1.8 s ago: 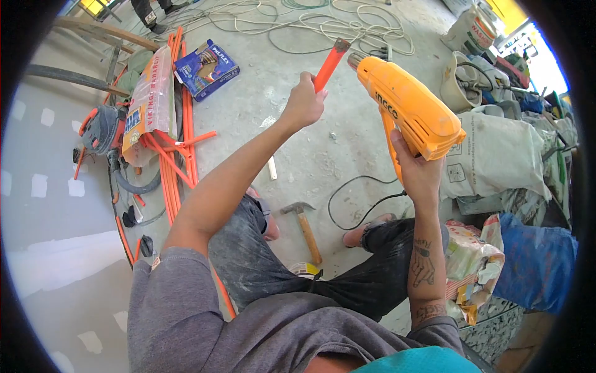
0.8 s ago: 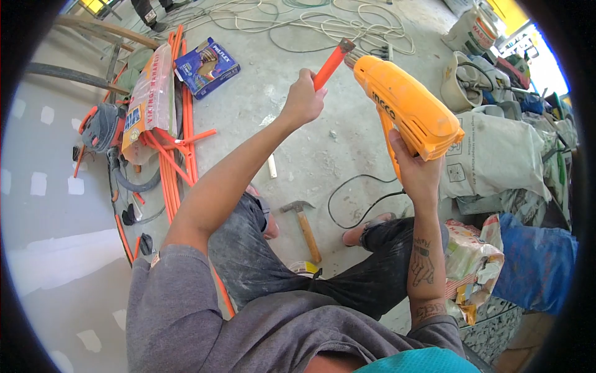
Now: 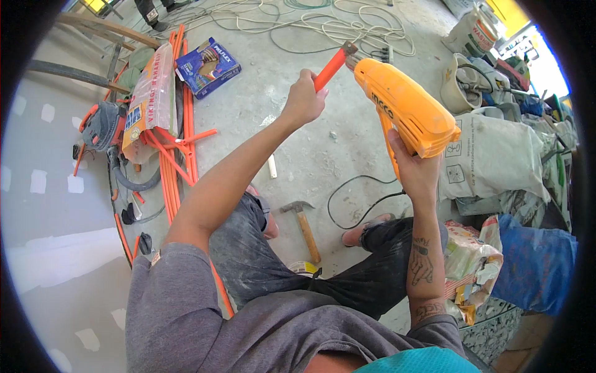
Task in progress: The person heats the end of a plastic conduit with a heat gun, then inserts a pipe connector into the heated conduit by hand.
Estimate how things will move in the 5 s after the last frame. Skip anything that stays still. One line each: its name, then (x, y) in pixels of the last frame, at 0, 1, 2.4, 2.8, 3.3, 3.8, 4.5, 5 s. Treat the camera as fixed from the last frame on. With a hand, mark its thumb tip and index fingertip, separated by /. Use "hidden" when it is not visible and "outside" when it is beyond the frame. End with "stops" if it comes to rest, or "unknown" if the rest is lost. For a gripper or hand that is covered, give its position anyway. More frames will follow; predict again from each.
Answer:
short orange plastic conduit: (331, 69) (330, 71) (320, 93) (306, 153) (303, 156) (305, 156) (324, 96) (308, 63)
yellow-orange heat gun: (407, 107) (408, 108) (408, 106) (440, 151) (455, 170) (454, 167) (446, 122) (419, 111)
left hand: (326, 89)/(314, 79) (325, 87)/(316, 81) (316, 102)/(305, 99) (303, 152)/(293, 149) (301, 156)/(294, 151) (303, 155)/(295, 151) (318, 106)/(308, 98) (300, 80)/(291, 69)
right hand: (392, 131)/(401, 119) (394, 132)/(402, 121) (398, 130)/(406, 120) (441, 125)/(440, 127) (464, 132)/(463, 139) (462, 131)/(462, 138) (432, 137)/(435, 137) (404, 136)/(408, 125)

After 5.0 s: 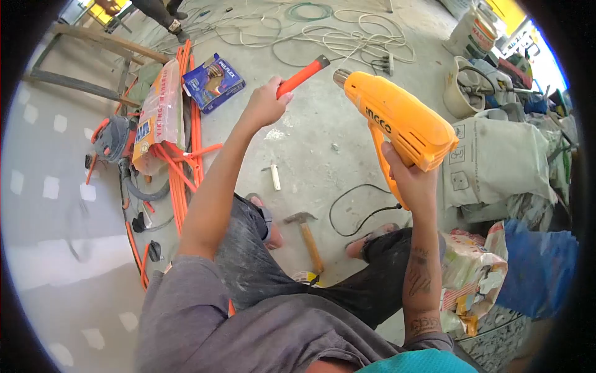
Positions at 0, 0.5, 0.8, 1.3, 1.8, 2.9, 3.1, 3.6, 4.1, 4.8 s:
short orange plastic conduit: (298, 79) (305, 79) (303, 77) (305, 76) (297, 63) (309, 77) (310, 82) (314, 82) (372, 92) (391, 92)
yellow-orange heat gun: (401, 119) (394, 120) (390, 120) (384, 121) (415, 110) (396, 118) (394, 118) (401, 120) (447, 144) (456, 141)
left hand: (291, 96)/(283, 86) (294, 93)/(289, 80) (289, 89)/(284, 77) (287, 88)/(285, 77) (283, 80)/(276, 74) (293, 90)/(287, 80) (288, 97)/(287, 89) (300, 95)/(292, 86) (356, 100)/(352, 88) (376, 94)/(376, 85)
right hand: (386, 146)/(391, 134) (379, 145)/(386, 133) (376, 145)/(384, 134) (371, 145)/(380, 133) (399, 140)/(403, 134) (381, 146)/(389, 140) (383, 150)/(393, 139) (391, 147)/(399, 131) (434, 164)/(439, 157) (441, 158)/(445, 152)

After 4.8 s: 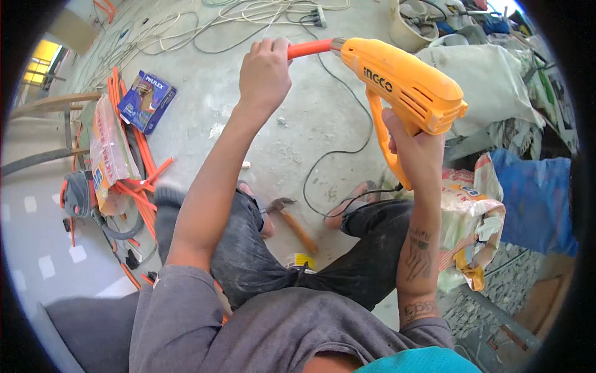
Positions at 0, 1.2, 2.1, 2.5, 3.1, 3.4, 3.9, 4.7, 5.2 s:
short orange plastic conduit: (307, 48) (279, 53) (243, 46) (197, 52) (199, 39) (200, 43) (202, 41) (197, 41) (196, 42)
yellow-orange heat gun: (403, 85) (377, 85) (353, 64) (297, 54) stops
left hand: (289, 58)/(285, 47) (260, 65)/(255, 56) (232, 65)/(222, 58) (191, 72)/(185, 71) (192, 64)/(185, 61) (193, 66)/(183, 61) (194, 67)/(186, 57) (187, 68)/(178, 56) (186, 68)/(178, 56)
right hand: (387, 113)/(393, 103) (365, 117)/(373, 102) (331, 104)/(341, 89) (278, 101)/(290, 84) (281, 93)/(291, 80) (283, 94)/(293, 83) stops

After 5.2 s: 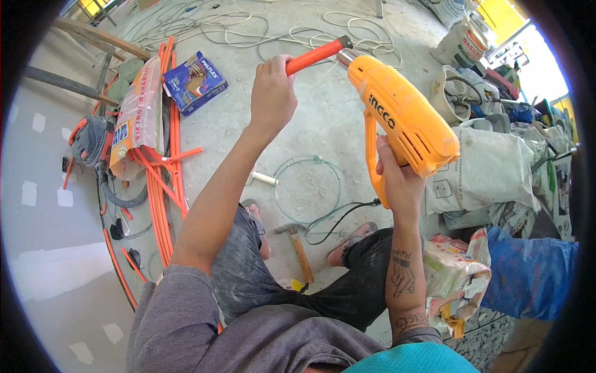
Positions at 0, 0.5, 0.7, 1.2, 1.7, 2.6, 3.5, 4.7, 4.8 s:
short orange plastic conduit: (312, 58) (285, 55) (303, 59) (304, 60) (313, 58) (250, 46) (281, 48) (309, 74) (311, 72)
yellow-orange heat gun: (403, 115) (399, 116) (411, 118) (403, 115) (400, 114) (329, 84) (366, 99) (391, 126) (391, 126)
left hand: (292, 75)/(290, 60) (272, 77)/(267, 65) (294, 70)/(284, 57) (301, 73)/(295, 78) (301, 75)/(300, 72) (240, 61)/(240, 67) (268, 64)/(267, 68) (299, 83)/(297, 67) (298, 81)/(297, 67)
right hand: (382, 140)/(388, 136) (382, 147)/(391, 132) (398, 147)/(403, 136) (380, 143)/(387, 134) (380, 138)/(384, 135) (308, 111)/(318, 103) (346, 126)/(356, 113) (375, 155)/(386, 142) (376, 154)/(386, 141)

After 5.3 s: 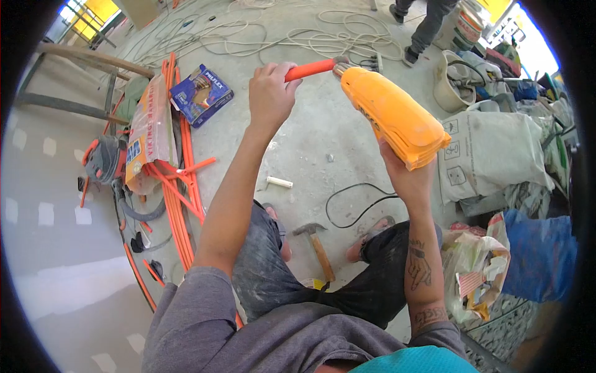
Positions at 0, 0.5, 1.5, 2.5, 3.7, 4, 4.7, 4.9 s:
short orange plastic conduit: (309, 69) (309, 68) (309, 65) (317, 57) (311, 63) (313, 61) (314, 65) (321, 69)
left hand: (299, 79)/(295, 66) (299, 79)/(294, 64) (299, 81)/(291, 77) (305, 73)/(296, 69) (302, 75)/(292, 67) (303, 76)/(293, 65) (302, 83)/(294, 72) (314, 90)/(306, 82)

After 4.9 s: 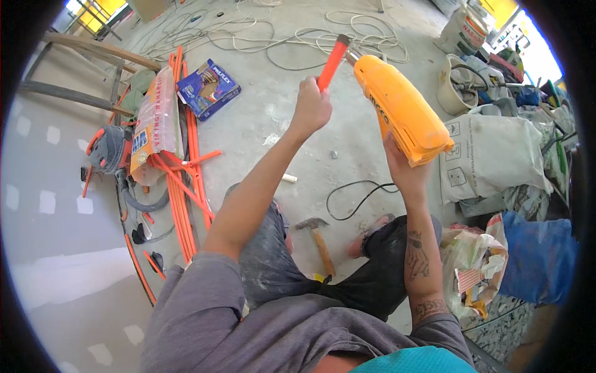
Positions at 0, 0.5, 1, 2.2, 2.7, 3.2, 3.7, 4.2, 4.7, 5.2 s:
short orange plastic conduit: (331, 67) (338, 67) (333, 65) (333, 67) (333, 67) (332, 64) (331, 63) (332, 64) (325, 67) (304, 160)
yellow-orange heat gun: (401, 108) (403, 109) (404, 110) (403, 110) (404, 110) (404, 110) (404, 111) (401, 111) (406, 108) (459, 142)
left hand: (324, 86)/(316, 78) (333, 88)/(326, 80) (329, 85)/(321, 79) (326, 87)/(320, 79) (328, 83)/(320, 78) (324, 82)/(318, 76) (323, 82)/(316, 75) (324, 81)/(316, 73) (315, 79)/(307, 71) (301, 164)/(293, 160)
right hand: (387, 139)/(396, 127) (387, 140)/(400, 124) (389, 140)/(399, 126) (389, 140)/(401, 126) (389, 138)/(402, 125) (389, 141)/(402, 126) (389, 141)/(401, 126) (387, 140)/(399, 126) (391, 135)/(407, 119) (456, 134)/(454, 136)

